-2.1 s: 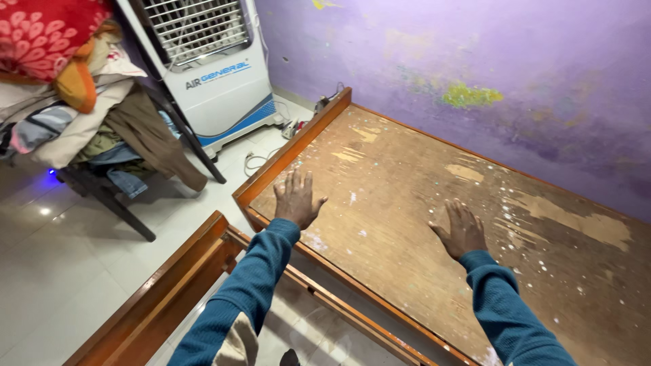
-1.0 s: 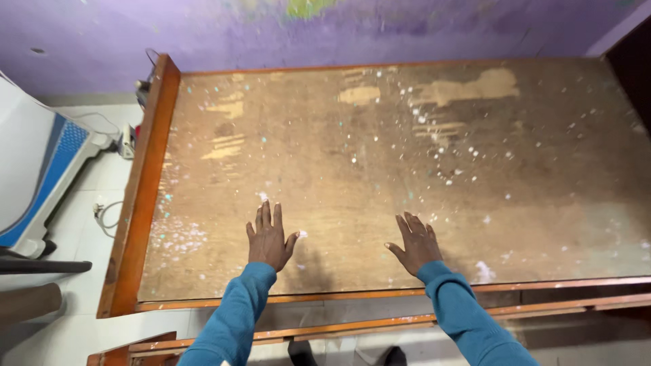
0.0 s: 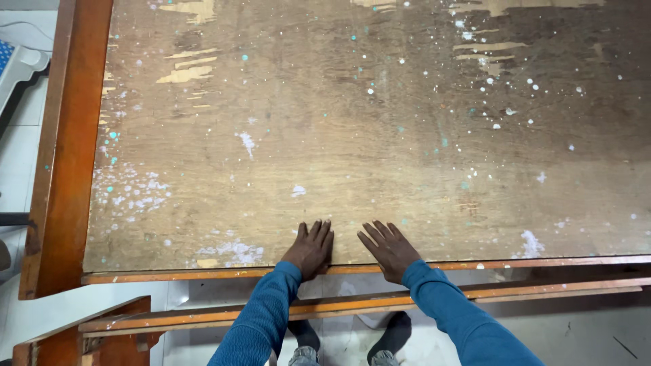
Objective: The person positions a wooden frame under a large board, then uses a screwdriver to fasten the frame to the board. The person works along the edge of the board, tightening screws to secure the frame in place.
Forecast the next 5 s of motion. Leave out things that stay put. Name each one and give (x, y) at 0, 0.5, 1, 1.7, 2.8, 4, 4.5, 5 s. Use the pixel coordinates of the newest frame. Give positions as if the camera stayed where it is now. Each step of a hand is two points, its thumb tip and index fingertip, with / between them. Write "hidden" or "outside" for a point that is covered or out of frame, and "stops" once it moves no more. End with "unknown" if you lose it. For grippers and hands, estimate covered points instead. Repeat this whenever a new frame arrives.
left hand: (327, 262)/(332, 228) (332, 249)/(349, 226) (292, 274)/(289, 209) (284, 266)/(277, 206) (264, 245)/(276, 208) (222, 262)/(224, 203) (156, 253)/(105, 211) (97, 256)/(99, 258)
right hand: (385, 255)/(360, 231) (379, 260)/(352, 228) (351, 267)/(339, 220) (346, 254)/(329, 212) (318, 239)/(294, 207) (272, 253)/(275, 212) (264, 249)/(265, 210) (268, 255)/(269, 217)

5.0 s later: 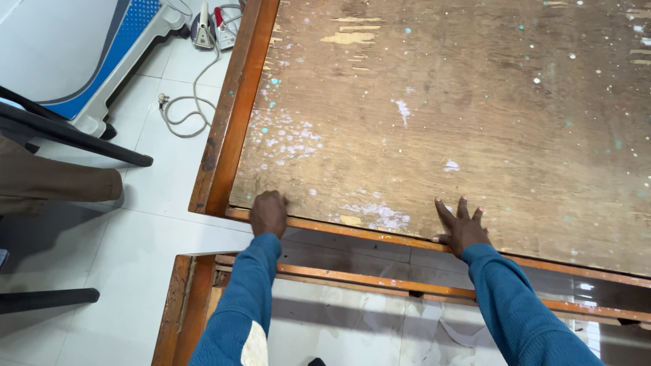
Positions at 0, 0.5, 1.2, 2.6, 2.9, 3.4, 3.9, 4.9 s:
left hand: (284, 199)/(282, 203) (388, 241)/(377, 192) (406, 247)/(390, 190) (491, 103)/(471, 67) (558, 35)/outside (512, 104)/(515, 46) (503, 128)/(507, 71) (475, 154)/(478, 89)
right hand: (432, 238)/(437, 201) (435, 235)/(439, 198) (449, 237)/(449, 197) (562, 96)/(580, 62) (608, 72)/(633, 36) (598, 114)/(618, 67) (575, 127)/(593, 79) (532, 170)/(540, 105)

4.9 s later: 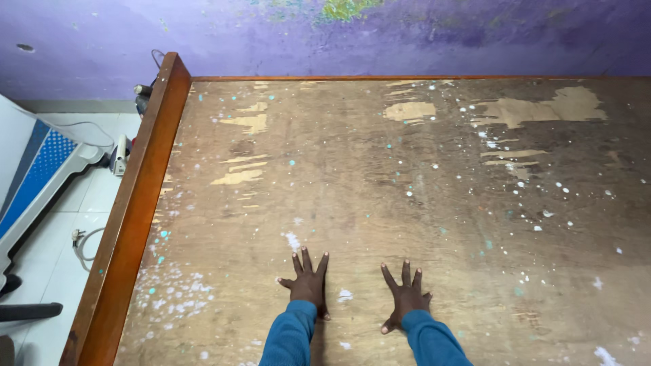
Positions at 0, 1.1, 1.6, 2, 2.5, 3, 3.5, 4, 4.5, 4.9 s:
left hand: (326, 319)/(324, 251) (319, 325)/(319, 260) (319, 325)/(318, 259) (317, 324)/(317, 258) (317, 326)/(317, 261) (317, 329)/(317, 262) (314, 323)/(317, 259) stops

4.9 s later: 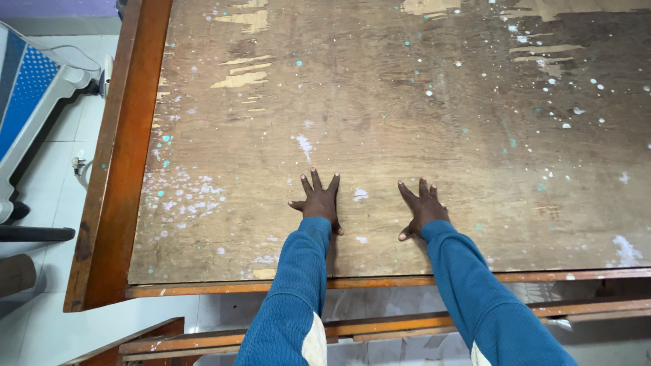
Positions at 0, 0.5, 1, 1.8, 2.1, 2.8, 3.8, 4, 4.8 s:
left hand: (342, 234)/(337, 173) (346, 271)/(329, 219) (523, 256)/(453, 132) unknown
right hand: (402, 241)/(398, 182) (416, 276)/(417, 241) outside unknown

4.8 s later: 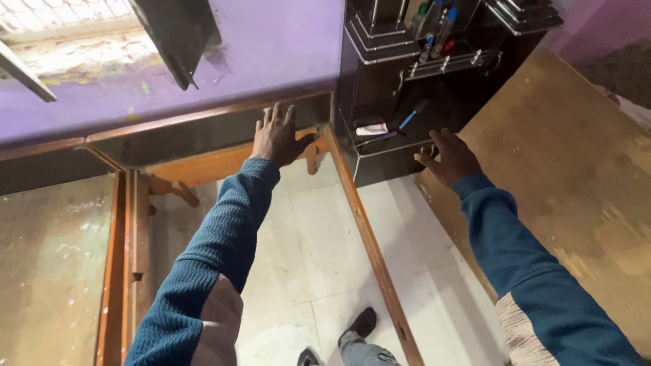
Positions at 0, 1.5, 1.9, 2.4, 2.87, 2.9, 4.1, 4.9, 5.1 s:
purple-handled screwdriver: (378, 138) (378, 138) (378, 138) (392, 119) (339, 142) (333, 145) outside outside outside
left hand: (317, 137)/(290, 102) (376, 124)/(369, 109) (381, 134)/(379, 131) (366, 144)/(368, 137) (303, 132)/(292, 123) (293, 134)/(280, 126) outside outside outside
right hand: (418, 158)/(434, 131) (405, 125)/(414, 110) (408, 134)/(417, 120) (400, 143)/(404, 122) (348, 156)/(352, 154) (342, 159)/(346, 156) outside outside outside

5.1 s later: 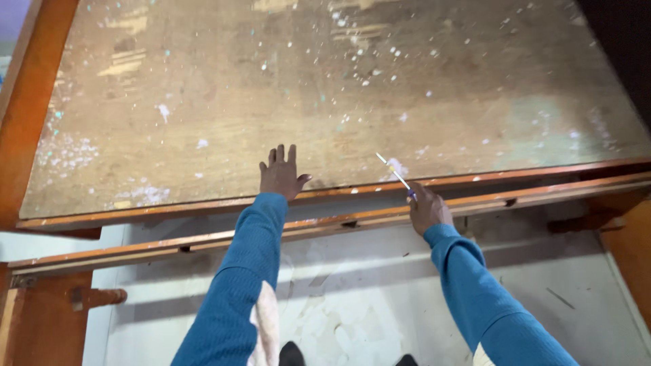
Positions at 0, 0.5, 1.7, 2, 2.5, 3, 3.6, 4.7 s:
purple-handled screwdriver: (401, 179) (375, 189) (355, 231) (348, 237) (354, 230) (339, 228) (341, 231) (300, 231)
left hand: (308, 175)/(290, 143) (299, 198)/(298, 171) (291, 221)/(296, 187) (291, 221)/(296, 188) (290, 222)/(295, 188) (282, 219)/(295, 187) (283, 217)/(295, 188) (254, 217)/(250, 186)
right hand: (411, 199)/(410, 186) (380, 208)/(381, 197) (354, 252)/(358, 239) (347, 257)/(352, 244) (354, 253)/(356, 238) (337, 244)/(341, 235) (335, 249)/(344, 246) (295, 247)/(304, 249)

